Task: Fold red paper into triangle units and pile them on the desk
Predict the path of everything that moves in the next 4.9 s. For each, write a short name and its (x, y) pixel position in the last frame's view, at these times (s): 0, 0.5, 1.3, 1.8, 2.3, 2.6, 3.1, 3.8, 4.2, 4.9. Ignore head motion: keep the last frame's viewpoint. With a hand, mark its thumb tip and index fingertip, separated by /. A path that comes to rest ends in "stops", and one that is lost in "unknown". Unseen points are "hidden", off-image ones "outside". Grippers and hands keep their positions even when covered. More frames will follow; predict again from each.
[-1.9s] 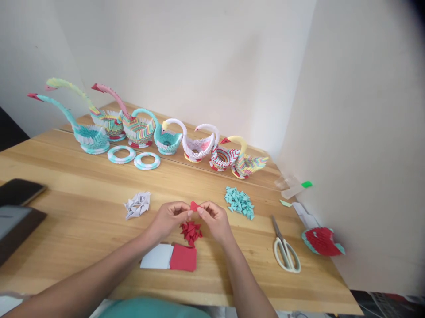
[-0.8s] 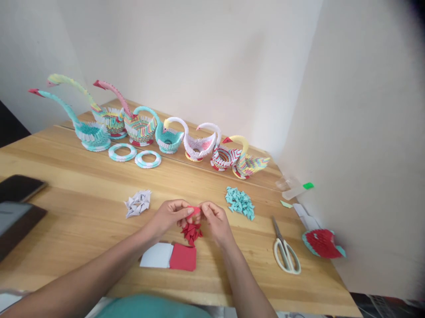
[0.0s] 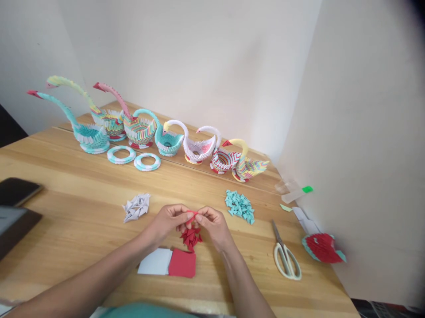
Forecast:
left hand: (196, 214)/(190, 222) (193, 210)/(186, 221) (192, 215)/(190, 222) (193, 216)/(189, 223) (192, 215)/(188, 224) (196, 222)/(196, 227) (195, 223)/(192, 229) (194, 221)/(195, 226) (195, 221)/(195, 229) (195, 215)/(189, 221)
right hand: (196, 214)/(196, 218) (199, 215)/(194, 215) (196, 214)/(193, 217) (194, 216)/(191, 210) (196, 213)/(193, 212) (200, 212)/(198, 221) (198, 216)/(199, 226) (200, 215)/(203, 226) (199, 217)/(200, 226) (198, 218)/(195, 222)

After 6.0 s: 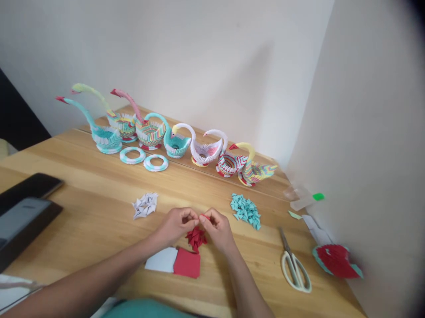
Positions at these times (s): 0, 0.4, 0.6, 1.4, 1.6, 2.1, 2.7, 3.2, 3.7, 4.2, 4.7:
small folded red paper: (201, 218) (201, 216) (200, 221) (208, 211) (209, 208) (204, 213) (204, 209) (203, 210) stops
left hand: (201, 221)/(196, 225) (196, 220)/(195, 226) (196, 223)/(196, 229) (202, 214)/(199, 219) (205, 211)/(202, 217) (201, 216)/(197, 221) (201, 212)/(198, 216) (200, 209)/(198, 214) (201, 211)/(200, 210) (202, 210)/(198, 216) (203, 210)/(198, 217)
right hand: (201, 216)/(204, 225) (199, 216)/(200, 223) (200, 217)/(202, 227) (219, 207)/(204, 211) (212, 209)/(209, 214) (206, 209)/(205, 214) (205, 210)/(203, 212) (208, 209)/(203, 208) (204, 212)/(202, 208) stops

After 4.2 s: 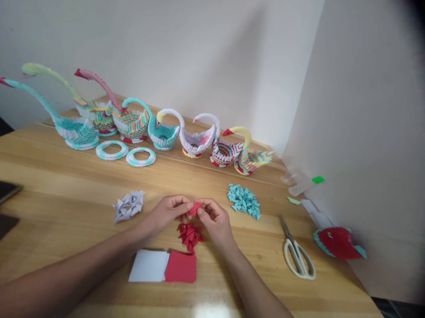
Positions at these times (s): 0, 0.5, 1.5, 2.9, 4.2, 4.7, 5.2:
left hand: (195, 205)/(190, 213) (195, 206)/(190, 214) (196, 205)/(189, 213) (192, 212)/(197, 207) (190, 206)/(194, 194) (189, 209)/(196, 195) (193, 210)/(196, 192)

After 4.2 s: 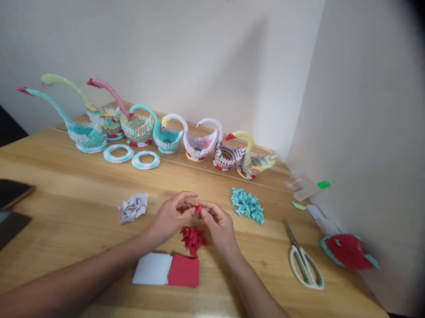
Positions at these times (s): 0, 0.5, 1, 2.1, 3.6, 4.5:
left hand: (194, 209)/(197, 197) (193, 212)/(199, 198) (197, 213)/(199, 194) (195, 208)/(195, 214) stops
right hand: (202, 209)/(198, 204) (200, 211)/(198, 207) (203, 212)/(200, 201) (199, 210)/(196, 205) (200, 212)/(200, 210) (200, 212)/(200, 213)

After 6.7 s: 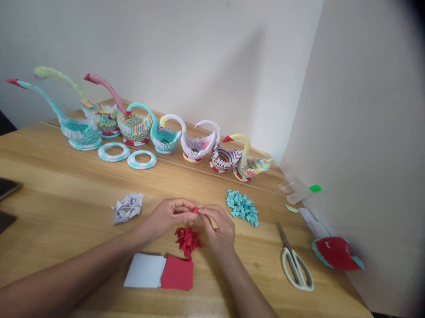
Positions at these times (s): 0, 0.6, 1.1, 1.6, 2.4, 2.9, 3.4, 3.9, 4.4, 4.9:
small folded red paper: (196, 210) (196, 213) (198, 213) (198, 214) (188, 201) (176, 204) (175, 206) (175, 208) (173, 203) (173, 204)
white-handled scissors: (292, 260) (292, 260) (292, 260) (292, 260) (290, 255) (253, 254) (200, 244) (197, 241) (197, 246) (191, 240)
left hand: (197, 215)/(196, 214) (194, 213)/(198, 214) (194, 212)/(197, 217) (198, 216)/(198, 216) (187, 199)/(186, 198) (174, 201)/(174, 202) stops
right hand: (203, 213)/(195, 213) (200, 214)/(198, 214) (199, 215)/(197, 216) (200, 218)/(197, 219) (291, 262)/(287, 258) (251, 265)/(247, 246) (210, 254)/(200, 238) (207, 252)/(198, 233) (205, 253)/(198, 239) (204, 250)/(194, 230)

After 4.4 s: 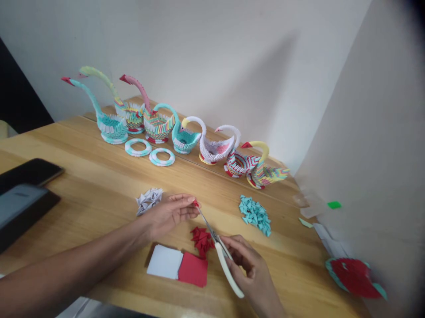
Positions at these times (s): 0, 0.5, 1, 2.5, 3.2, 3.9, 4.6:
small folded red paper: (195, 203) (196, 204) (194, 202) hidden (207, 217) (204, 220) (206, 214)
white-handled scissors: (219, 246) (215, 241) (305, 257) (308, 271) stops
left hand: (194, 199)/(195, 202) (198, 201)/(196, 202) (192, 200)/(191, 199) (196, 214)/(200, 221) (202, 214)/(198, 222) (200, 214)/(196, 226) (203, 207)/(200, 220)
right hand: (223, 255)/(217, 240) (221, 251)/(213, 232) (306, 264)/(310, 261) (210, 216)/(203, 220) (208, 216)/(207, 221) (209, 222)/(205, 224) (212, 217)/(209, 219)

